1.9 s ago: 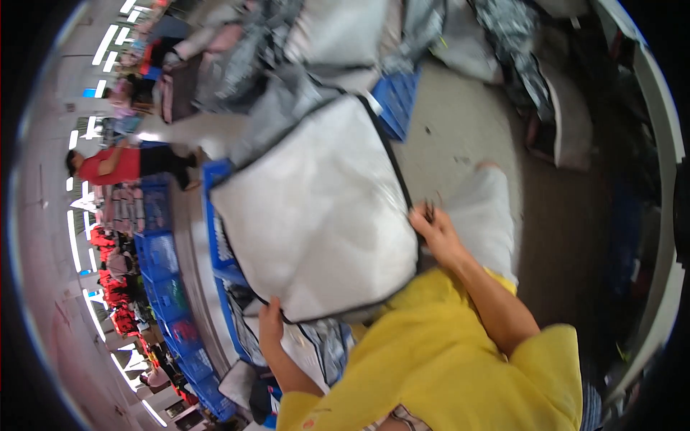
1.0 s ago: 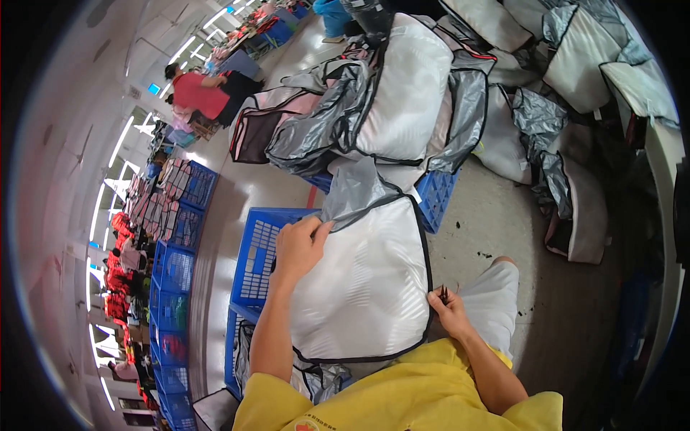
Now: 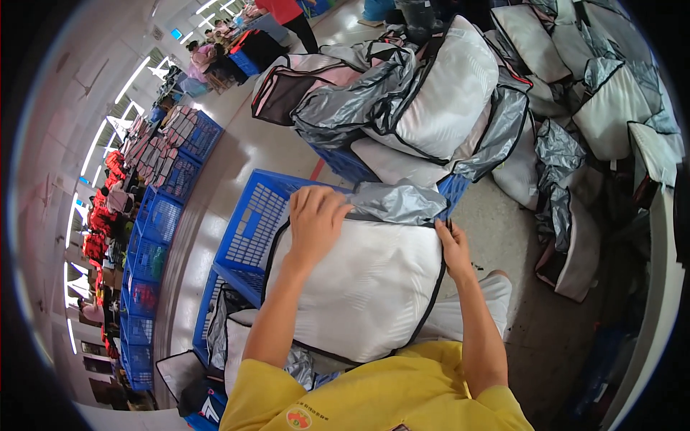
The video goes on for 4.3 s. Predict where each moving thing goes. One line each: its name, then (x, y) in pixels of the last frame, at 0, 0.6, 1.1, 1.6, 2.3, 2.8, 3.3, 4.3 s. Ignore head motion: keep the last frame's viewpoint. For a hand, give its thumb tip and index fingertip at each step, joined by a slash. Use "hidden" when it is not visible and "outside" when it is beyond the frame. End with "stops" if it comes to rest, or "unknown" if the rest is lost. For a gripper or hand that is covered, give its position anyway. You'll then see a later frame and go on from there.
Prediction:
white and silver fabric cover with black trim: (364, 276) (368, 276) (373, 274) (380, 277) (387, 278) (386, 278) (388, 279) (378, 272)
small black thread snips: (450, 224) (465, 236) (475, 241) (481, 253) (481, 260) (482, 260) (483, 261) (420, 255)
left hand: (348, 208)/(338, 206) (358, 236)/(335, 197) (329, 216)/(329, 218) (383, 242)/(367, 244) (388, 249)/(374, 259) (387, 249)/(376, 259) (388, 251)/(383, 258) (369, 256)/(369, 257)
right hand: (437, 222)/(435, 235) (454, 234)/(450, 243) (464, 240)/(457, 246) (474, 252)/(466, 255) (475, 256)/(470, 264) (476, 258)/(470, 262) (476, 258)/(471, 265) (404, 255)/(409, 248)

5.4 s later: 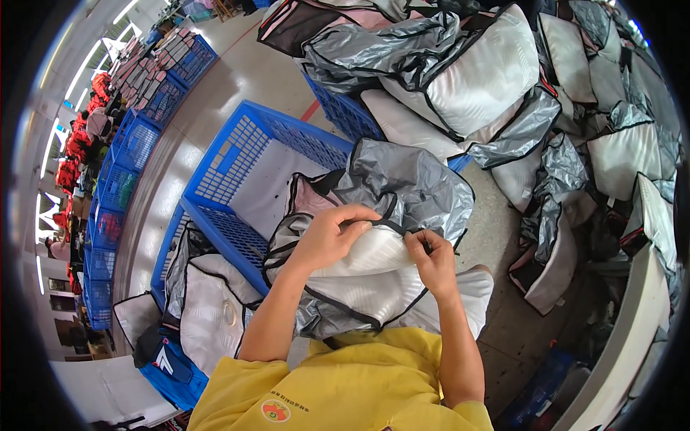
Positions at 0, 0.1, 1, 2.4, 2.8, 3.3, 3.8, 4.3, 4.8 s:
white and silver fabric cover with black trim: (369, 242) (369, 243) (370, 242) (362, 236) (361, 237) (355, 238) (358, 238) (361, 243) (357, 247)
small black thread snips: (426, 247) (426, 247) (426, 251) (446, 242) (448, 241) (447, 242) (447, 246) (450, 254) (450, 253)
left hand: (368, 227)/(376, 218) (368, 227)/(376, 219) (368, 224)/(379, 218) (331, 224)/(324, 236) (332, 224)/(325, 235) (327, 237)/(326, 233) (362, 214)/(356, 214) (359, 224)/(361, 232) (358, 223)/(365, 229)
right hand: (408, 238)/(410, 246) (408, 238)/(410, 246) (409, 240)/(411, 252) (429, 239)/(433, 256) (433, 239)/(436, 251) (432, 239)/(436, 256) (433, 242)/(437, 259) (434, 253)/(439, 268) (434, 251)/(436, 263)

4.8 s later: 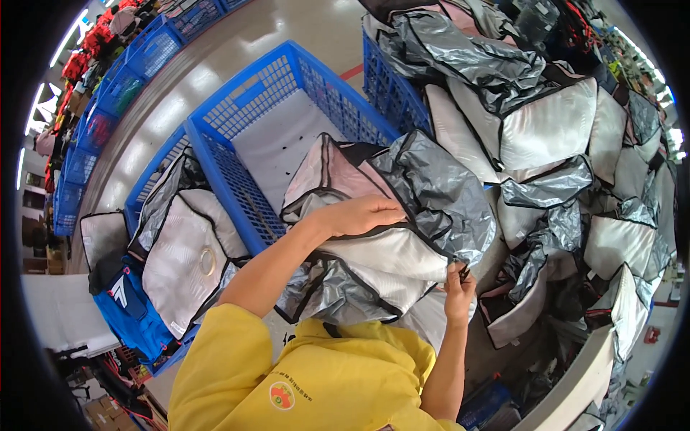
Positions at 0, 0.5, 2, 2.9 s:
white and silver fabric cover with black trim: (383, 239) (392, 236) (436, 209) (404, 244)
small black thread snips: (465, 273) (459, 273) hidden (458, 306)
left hand: (401, 218)/(400, 225) (393, 207)/(393, 210) (400, 320)/(400, 315) (378, 240)/(400, 211)
right hand: (452, 266)/(448, 277) (447, 266)/(445, 277) (533, 237)/(510, 223) (432, 302)/(433, 289)

